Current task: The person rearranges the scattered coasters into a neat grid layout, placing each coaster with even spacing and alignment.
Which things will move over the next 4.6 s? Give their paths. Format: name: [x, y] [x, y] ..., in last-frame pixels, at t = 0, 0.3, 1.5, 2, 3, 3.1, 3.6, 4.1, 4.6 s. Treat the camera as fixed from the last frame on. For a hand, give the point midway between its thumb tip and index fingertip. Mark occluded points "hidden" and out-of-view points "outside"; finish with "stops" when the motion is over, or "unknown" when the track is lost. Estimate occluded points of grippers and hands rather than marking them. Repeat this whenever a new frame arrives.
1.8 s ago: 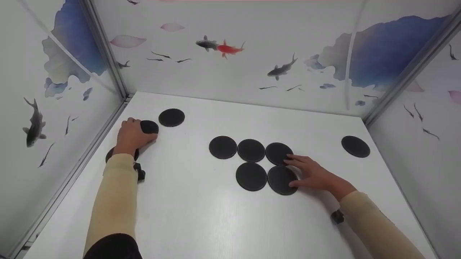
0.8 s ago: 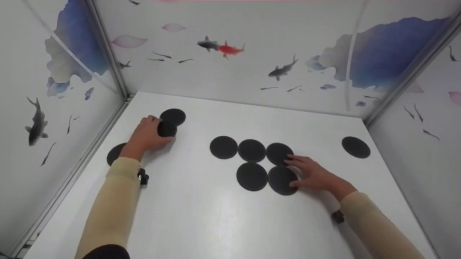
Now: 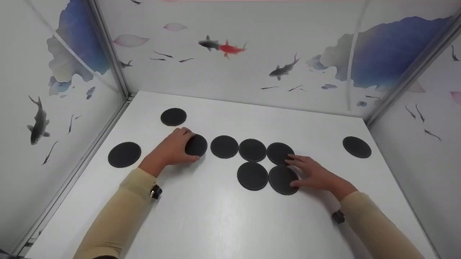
black round coaster: [193, 145] [199, 152] [219, 169] [221, 172] stops
left hand: [201, 147] [208, 153] [227, 170] [230, 175] [230, 174] [231, 174] [230, 174] [229, 172] [203, 149]

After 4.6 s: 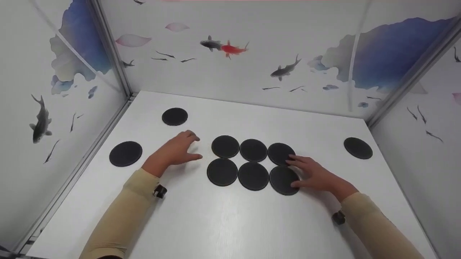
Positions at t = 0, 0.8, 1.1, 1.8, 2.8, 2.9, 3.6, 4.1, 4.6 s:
black round coaster: [125, 154] [127, 153] [127, 153] [127, 152] [131, 152] [133, 152] [156, 155] [177, 165] [195, 179]
left hand: [204, 149] [139, 149] [135, 148] [137, 152] [140, 151] [142, 152] [165, 156] [187, 166] [206, 179]

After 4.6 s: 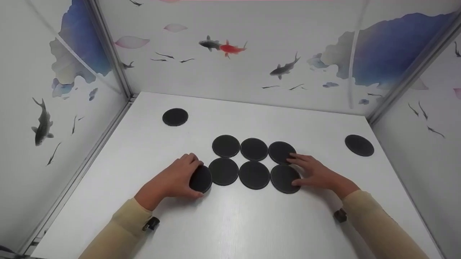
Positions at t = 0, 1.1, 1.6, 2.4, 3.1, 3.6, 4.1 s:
black round coaster: [196, 178] [217, 199] [218, 202] stops
left hand: [207, 179] [227, 200] [229, 203] [229, 205] [230, 205] [224, 178] [199, 129]

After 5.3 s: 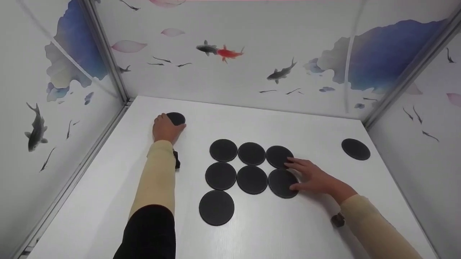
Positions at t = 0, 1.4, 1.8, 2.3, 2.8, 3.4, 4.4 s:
black round coaster: [172, 120] [188, 120] [197, 125] [212, 132] [222, 136] [234, 152] [248, 184]
left hand: [178, 121] [192, 121] [201, 125] [217, 133] [226, 137] [238, 153] [253, 185]

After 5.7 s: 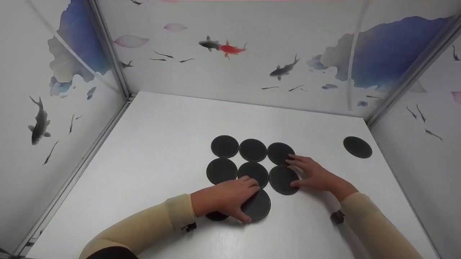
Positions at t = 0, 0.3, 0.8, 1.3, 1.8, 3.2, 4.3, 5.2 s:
left hand: [259, 204] [259, 207] [258, 208] [259, 209] [259, 209] [228, 183] unknown

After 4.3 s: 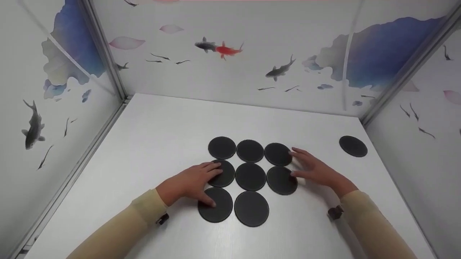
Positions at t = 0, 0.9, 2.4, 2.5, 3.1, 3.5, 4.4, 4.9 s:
black round coaster: [353, 146] [354, 146] [350, 146] [347, 145] [335, 146] [326, 150] [304, 166] [295, 179]
right hand: [295, 163] [353, 144] [347, 145] [346, 145] [334, 148] [325, 152] [302, 169] [293, 183]

